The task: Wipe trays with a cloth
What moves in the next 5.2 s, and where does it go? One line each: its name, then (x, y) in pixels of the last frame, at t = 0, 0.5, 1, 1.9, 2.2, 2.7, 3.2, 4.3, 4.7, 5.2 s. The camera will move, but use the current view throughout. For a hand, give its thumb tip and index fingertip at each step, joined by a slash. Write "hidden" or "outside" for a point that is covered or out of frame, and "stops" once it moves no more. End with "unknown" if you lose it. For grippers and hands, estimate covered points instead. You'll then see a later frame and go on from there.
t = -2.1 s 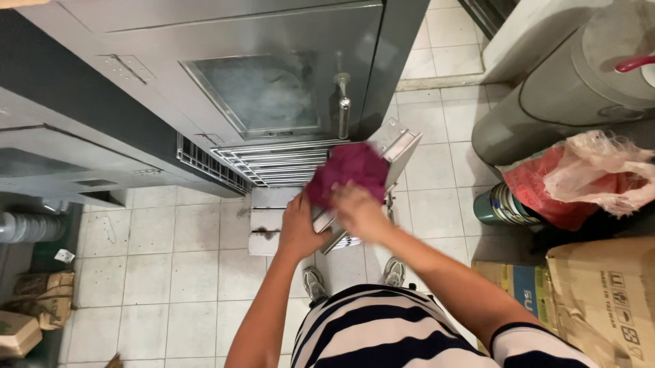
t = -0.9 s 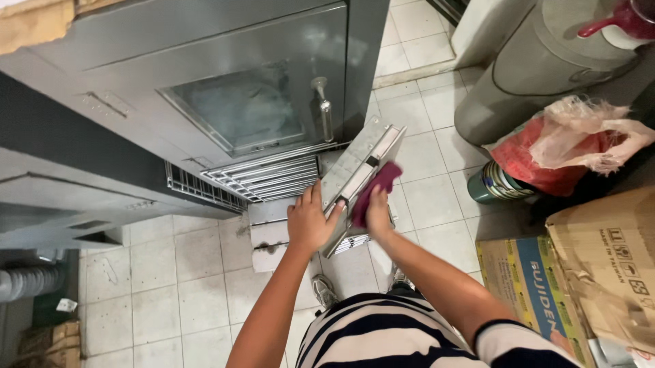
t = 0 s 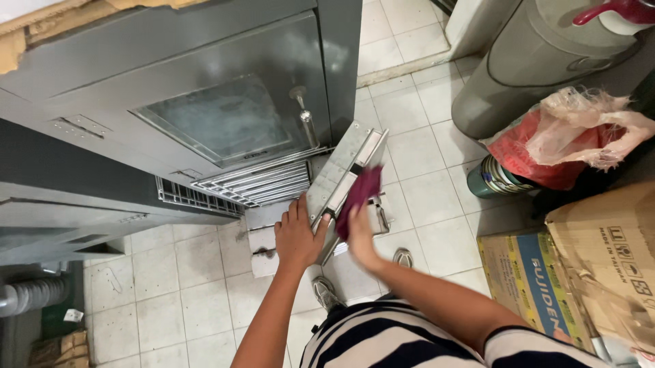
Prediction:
maroon cloth: (360, 196) (381, 169) (400, 198) (371, 184) (372, 173) (369, 179) (360, 185) (347, 215) (337, 243) (369, 124)
metal multi-loaf baking tray: (344, 186) (339, 193) (342, 200) (345, 184) (344, 182) (345, 183) (342, 180) (335, 183) (337, 181) (343, 186)
left hand: (330, 221)/(306, 201) (330, 229)/(303, 205) (332, 228)/(303, 206) (343, 234)/(303, 201) (344, 238)/(303, 202) (344, 230)/(306, 201) (336, 219)/(307, 201) (336, 230)/(303, 199) (338, 230)/(304, 199) (342, 236)/(309, 203)
right hand: (359, 208)/(359, 193) (383, 176)/(386, 170) (415, 194)/(404, 195) (376, 172)/(377, 158) (374, 172)/(373, 159) (370, 186)/(367, 168) (358, 196)/(359, 172) (350, 210)/(351, 204) (341, 234)/(343, 230) (374, 117)/(376, 108)

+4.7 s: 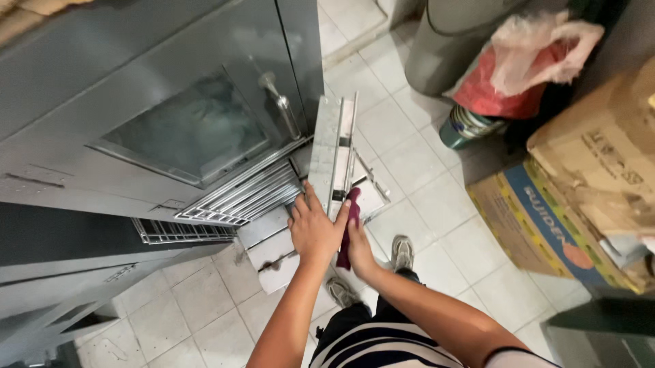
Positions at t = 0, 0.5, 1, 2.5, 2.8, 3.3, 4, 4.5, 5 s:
maroon cloth: (350, 223) (347, 93) (384, 99) (408, 224) (403, 215) (355, 172) (326, 151) (374, 209) (387, 202)
metal multi-loaf baking tray: (334, 158) (341, 163) (356, 158) (351, 181) (347, 176) (346, 177) (343, 181) stops
left hand: (350, 206)/(305, 187) (356, 212)/(310, 190) (346, 221)/(306, 183) (322, 164)/(356, 155) (343, 175)/(330, 144) (342, 202)/(319, 181) (337, 194)/(317, 183) stops
right hand: (353, 212)/(350, 208) (351, 84)/(349, 75) (392, 79)/(392, 74) (420, 211)/(412, 205) (408, 205)/(399, 202) (367, 207)/(351, 195) (338, 167)/(324, 155) (389, 228)/(370, 215) (391, 199)/(382, 188)

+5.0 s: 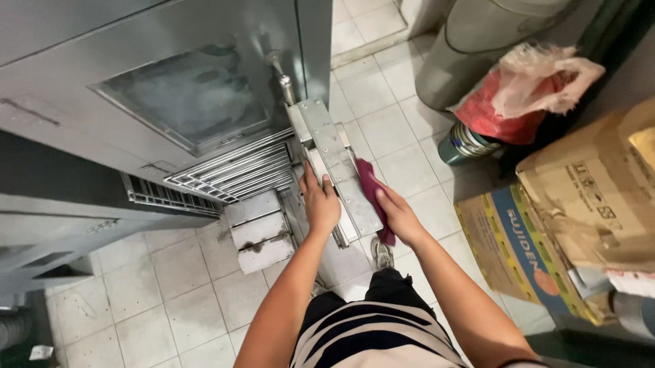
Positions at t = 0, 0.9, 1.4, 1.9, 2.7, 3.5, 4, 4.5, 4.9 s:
maroon cloth: (374, 197) (361, 176) (352, 152) (351, 122) (370, 149) (349, 123) (351, 154) (352, 159) (340, 134)
left hand: (326, 183)/(307, 167) (334, 184)/(307, 169) (334, 181)/(309, 168) (332, 184)/(308, 170) (334, 184)/(308, 169) (340, 185)/(313, 165) (335, 186)/(329, 164) stops
right hand: (377, 194)/(371, 184) (358, 183)/(352, 186) (355, 146)/(349, 151) (357, 106)/(362, 115) (384, 150)/(375, 147) (353, 132)/(350, 128) (355, 168)/(349, 165) (353, 175)/(350, 168) (352, 142)/(340, 134)

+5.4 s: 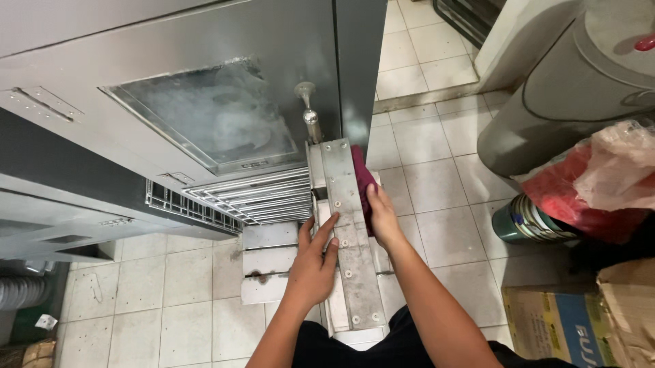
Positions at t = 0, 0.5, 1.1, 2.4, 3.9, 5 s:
maroon cloth: (363, 184) (374, 264) (374, 278) hidden (352, 216) (341, 168)
metal multi-loaf baking tray: (346, 235) (337, 233) (330, 241) (346, 204) (347, 236) (346, 229)
left hand: (335, 245)/(337, 220) (326, 246)/(330, 222) (321, 248)/(326, 223) (345, 235)/(343, 218) (346, 252)/(321, 217) (331, 239)/(322, 213)
right hand: (371, 191)/(359, 184) (376, 262)/(365, 263) (366, 269)/(356, 262) (369, 206)/(358, 202) (352, 251)/(343, 222) (345, 203)/(332, 184)

